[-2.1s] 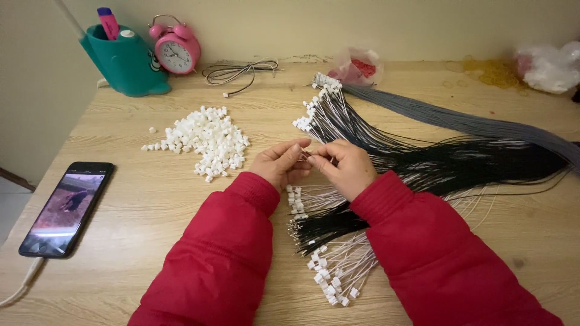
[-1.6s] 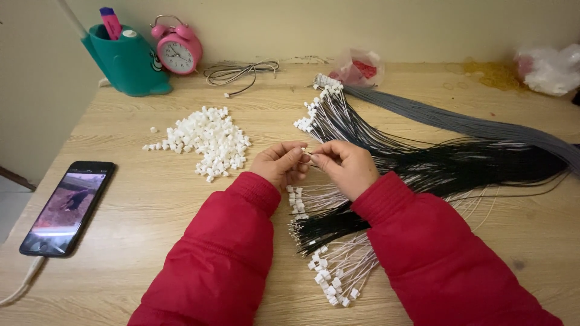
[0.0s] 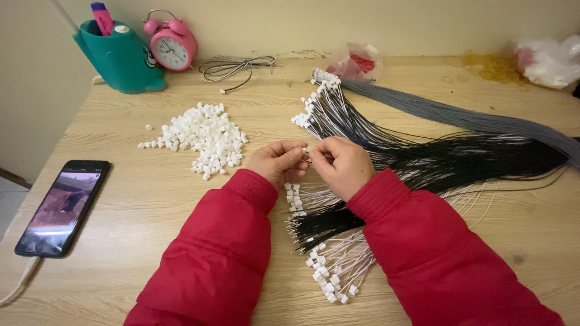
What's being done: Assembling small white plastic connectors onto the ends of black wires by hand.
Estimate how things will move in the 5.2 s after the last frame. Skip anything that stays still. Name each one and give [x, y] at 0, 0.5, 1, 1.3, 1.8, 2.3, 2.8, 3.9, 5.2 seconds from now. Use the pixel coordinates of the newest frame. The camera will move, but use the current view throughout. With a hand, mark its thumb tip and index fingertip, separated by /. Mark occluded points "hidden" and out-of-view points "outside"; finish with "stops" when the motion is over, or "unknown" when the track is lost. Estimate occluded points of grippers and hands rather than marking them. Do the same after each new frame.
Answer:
right hand: [315, 152]/[317, 158] [314, 150]/[314, 153] [321, 149]/[319, 145] [306, 197]/[304, 193] [302, 208]/[311, 206] [310, 176]/[308, 173] [317, 156]/[318, 153] [317, 154]/[320, 157] [306, 173]/[305, 171]

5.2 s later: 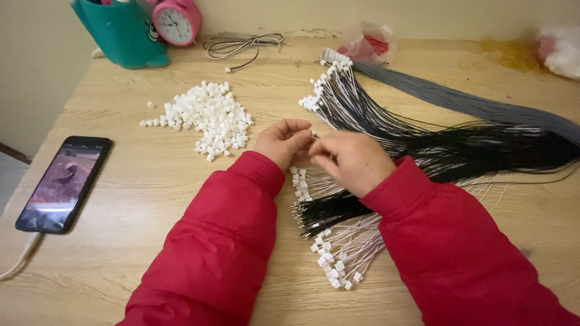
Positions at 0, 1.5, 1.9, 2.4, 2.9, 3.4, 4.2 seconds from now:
small bunch of black wires: hidden hidden hidden hidden [310, 187] [321, 139] [340, 129]
right hand: [314, 158]/[313, 156] [334, 151]/[343, 152] [325, 165]/[331, 161] [316, 198]/[322, 196] [317, 185]/[324, 188] [322, 143]/[319, 145] [324, 138]/[328, 137]

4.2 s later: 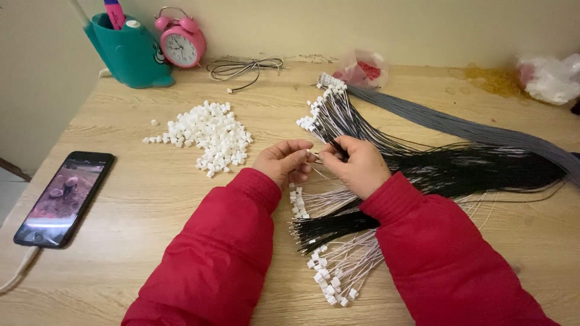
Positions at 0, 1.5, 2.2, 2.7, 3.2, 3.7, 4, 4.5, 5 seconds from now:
small bunch of black wires: [336, 148] [330, 148] [327, 150] [325, 151] [338, 137] [329, 148] [330, 152] [330, 153] [331, 146]
right hand: [321, 156]/[325, 155] [321, 158]/[325, 156] [320, 157]/[325, 157] [319, 159]/[323, 158] [329, 139]/[328, 138] [319, 152]/[318, 154] [320, 159]/[321, 158] [320, 160]/[321, 160] [322, 151]/[321, 147]

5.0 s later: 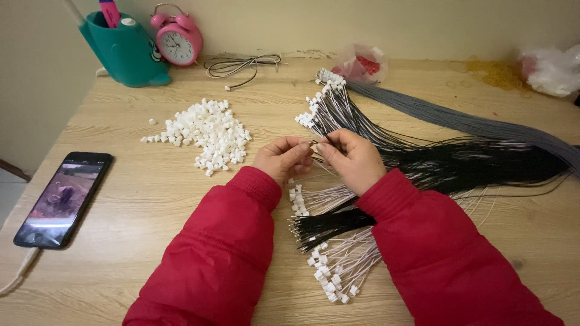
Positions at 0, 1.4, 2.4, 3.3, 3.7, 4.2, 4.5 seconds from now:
small bunch of black wires: [330, 142] [335, 144] [336, 144] [330, 146] [329, 146] [316, 151] [306, 167]
right hand: [320, 147]/[320, 143] [322, 147]/[324, 152] [321, 152]/[323, 151] [319, 151]/[322, 151] [318, 151]/[320, 152] [308, 158]/[307, 157] [311, 177]/[314, 170]

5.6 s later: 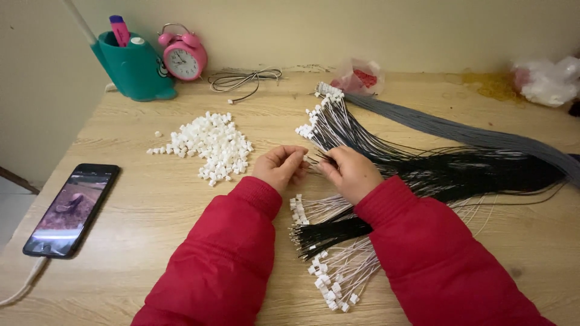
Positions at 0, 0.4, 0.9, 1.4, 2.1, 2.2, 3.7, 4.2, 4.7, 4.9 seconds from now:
wires with small white connectors: [307, 158] [310, 158] [311, 161] [307, 161] [310, 161] [310, 162] [305, 160] [303, 170] [309, 165] [308, 163]
small bunch of black wires: [326, 158] [321, 156] [330, 158] [329, 159] [328, 160] [328, 160] [311, 186] [318, 169] [322, 162] [319, 158]
left hand: [302, 153]/[306, 151] [305, 157]/[310, 152] [307, 158]/[308, 156] [304, 158]/[306, 151] [305, 160]/[307, 153] [307, 161]/[308, 154] [301, 154]/[299, 147] [292, 143]/[305, 149] [307, 160]/[312, 157] [307, 164]/[311, 157]
right hand: [320, 165]/[325, 159] [320, 160]/[320, 162] [318, 161]/[320, 157] [320, 161]/[322, 158] [319, 161]/[321, 161] [318, 162]/[321, 161] [317, 204]/[322, 197] [316, 189]/[328, 183] [316, 177]/[327, 174] [323, 161]/[320, 163]

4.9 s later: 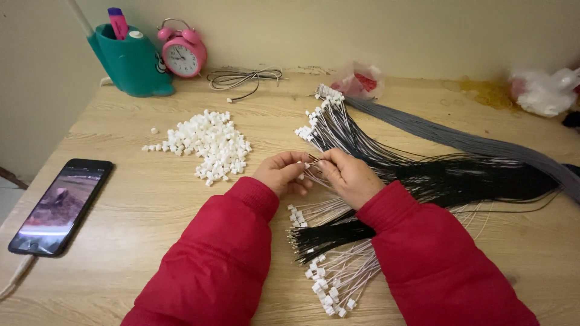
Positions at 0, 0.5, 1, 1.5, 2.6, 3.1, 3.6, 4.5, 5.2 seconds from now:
small bunch of black wires: [318, 160] [318, 164] [327, 162] [330, 160] [329, 163] [328, 162] [329, 162] [328, 162] [321, 166]

